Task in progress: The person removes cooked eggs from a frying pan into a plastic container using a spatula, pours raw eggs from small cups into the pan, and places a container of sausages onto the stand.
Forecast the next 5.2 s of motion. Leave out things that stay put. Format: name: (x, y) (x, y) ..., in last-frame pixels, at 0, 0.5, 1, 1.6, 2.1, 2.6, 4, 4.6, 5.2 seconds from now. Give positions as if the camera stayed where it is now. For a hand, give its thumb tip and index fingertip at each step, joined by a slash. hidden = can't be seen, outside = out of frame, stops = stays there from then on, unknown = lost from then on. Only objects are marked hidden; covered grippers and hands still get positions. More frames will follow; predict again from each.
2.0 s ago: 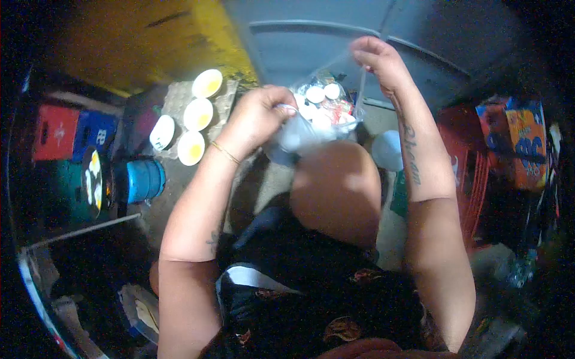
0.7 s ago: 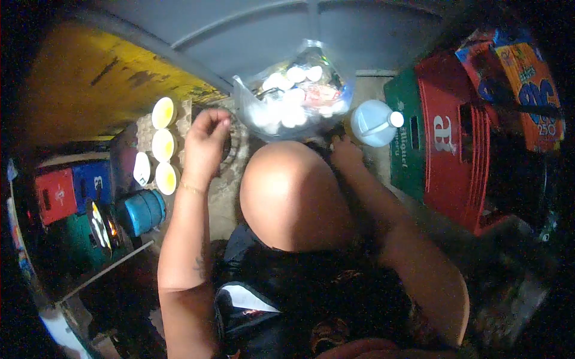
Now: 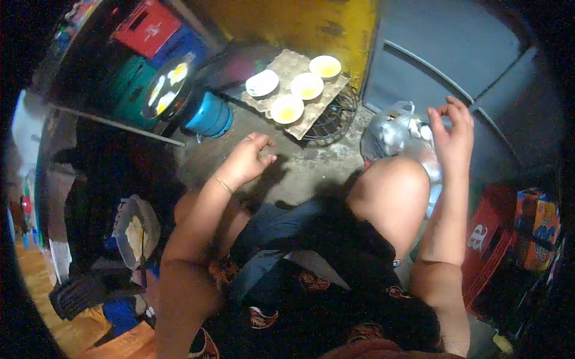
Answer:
small white seasoning dish: (262, 83) (262, 83) (261, 83) (267, 85) (262, 76) (262, 99) (261, 101) (261, 96) (264, 96)
left hand: (273, 159)/(271, 146) (234, 155)/(230, 139) (246, 100)/(243, 101) (253, 94)/(254, 95) (247, 85)/(250, 86) (242, 109)/(241, 108) (245, 113)/(242, 109) (242, 109)/(239, 106) (245, 107)/(242, 105)
right hand: (433, 112)/(441, 111) (274, 69)/(275, 57) (258, 71)/(261, 63) (334, 47)/(337, 51) (313, 47)/(318, 41) (270, 105)/(268, 95) (260, 110)/(255, 96) (300, 73)/(306, 72) (308, 86)/(307, 83)

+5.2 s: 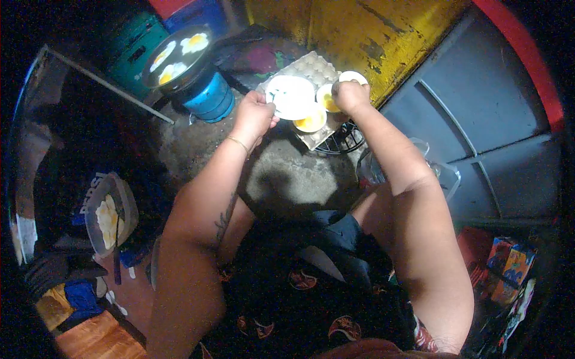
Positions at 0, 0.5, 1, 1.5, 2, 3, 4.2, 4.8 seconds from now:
small white seasoning dish: (290, 97) (295, 100) (299, 102) (296, 99) (294, 95) (109, 201) (94, 157) (90, 161)
left hand: (274, 106)/(270, 102) (282, 107)/(278, 104) (282, 109)/(280, 105) (278, 106)/(276, 102) (275, 107)/(280, 101) (107, 229)/(98, 223) (99, 162)/(94, 166) (91, 180)/(89, 180)
right hand: (338, 100)/(336, 97) (307, 105)/(307, 97) (342, 68)/(343, 65) (365, 77)/(366, 74) (356, 85)/(362, 76) (358, 80)/(370, 63) (388, 115)/(393, 114) (380, 97)/(381, 93)

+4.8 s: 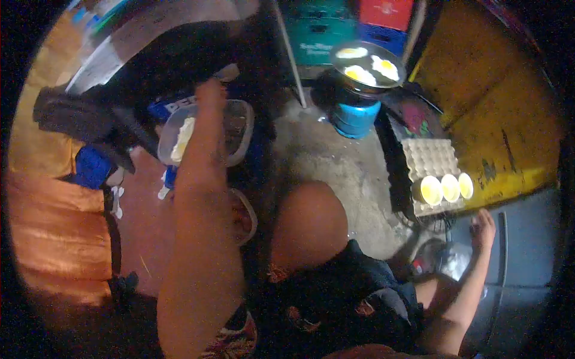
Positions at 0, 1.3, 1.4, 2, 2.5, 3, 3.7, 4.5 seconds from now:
green bowl of red sausages with serving spoon: hidden hidden hidden hidden hidden hidden (183, 103) (484, 164)
left hand: (216, 90)/(212, 88) (408, 168)/(405, 154) (390, 147)/(383, 134) (181, 74)/(172, 73) (182, 48)/(174, 46) (169, 38)/(168, 39) (151, 128)/(155, 120) (467, 160)/(465, 157)
right hand: (483, 210)/(484, 207) (481, 199)/(477, 194) (476, 194)/(465, 194) (485, 218)/(477, 224) (480, 222)/(471, 230) (477, 211)/(471, 220) (492, 209)/(488, 212) (483, 215)/(480, 214)

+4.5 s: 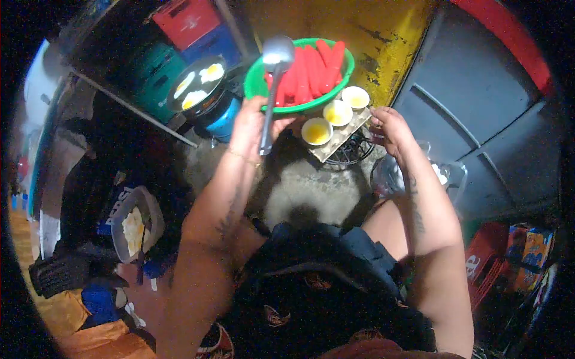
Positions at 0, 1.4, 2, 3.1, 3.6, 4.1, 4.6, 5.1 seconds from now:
green bowl of red sausages with serving spoon: (300, 75) (308, 81) (308, 81) (275, 76) stops
left hand: (268, 94)/(276, 90) (294, 93)/(289, 90) (294, 94)/(290, 90) (263, 91)/(260, 89) (258, 93)/(259, 95) (281, 112)/(282, 111) (258, 141)/(257, 135) (252, 140)/(250, 132)
right hand: (371, 110)/(371, 112) (403, 109)/(400, 107) (406, 108)/(402, 107) (403, 106)/(400, 108) (395, 98)/(390, 98) (380, 102)/(378, 106) (373, 106)/(379, 102) (371, 128)/(367, 134)

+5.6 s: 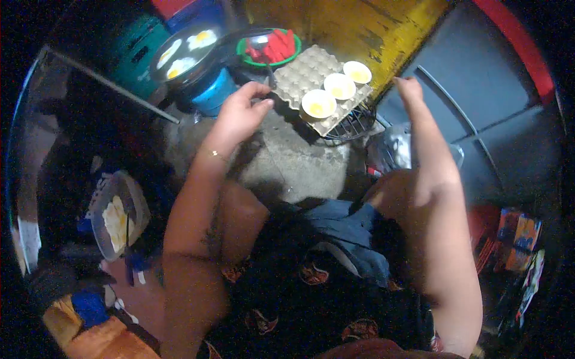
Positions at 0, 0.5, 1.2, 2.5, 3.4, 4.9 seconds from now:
metal spatula with purple handle: (128, 242) (128, 242) (128, 242) (140, 110) (176, 71) (178, 53)
left hand: (270, 102)/(268, 91) (267, 110)/(265, 98) (123, 266)/(112, 265) (147, 148)/(149, 149) (163, 90)/(163, 86) (171, 74)/(170, 74)
right hand: (394, 78)/(401, 83) (407, 81)/(409, 78) (371, 64)/(378, 57) (355, 72)/(361, 55) (383, 92)/(385, 77) (373, 94)/(375, 79)

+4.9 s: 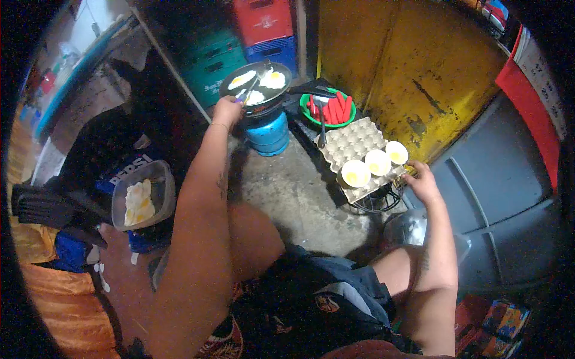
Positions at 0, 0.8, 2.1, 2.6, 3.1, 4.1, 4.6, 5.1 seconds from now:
metal spatula with purple handle: (252, 85) (241, 98) (214, 94) (221, 97) (221, 96) (224, 92) (208, 98) (209, 99)
left hand: (242, 102)/(240, 102) (218, 127)/(214, 115) (205, 120)/(201, 116) (218, 116)/(213, 117) (221, 117)/(215, 118) (225, 115)/(220, 114) (194, 123)/(191, 114) (181, 108)/(186, 105)

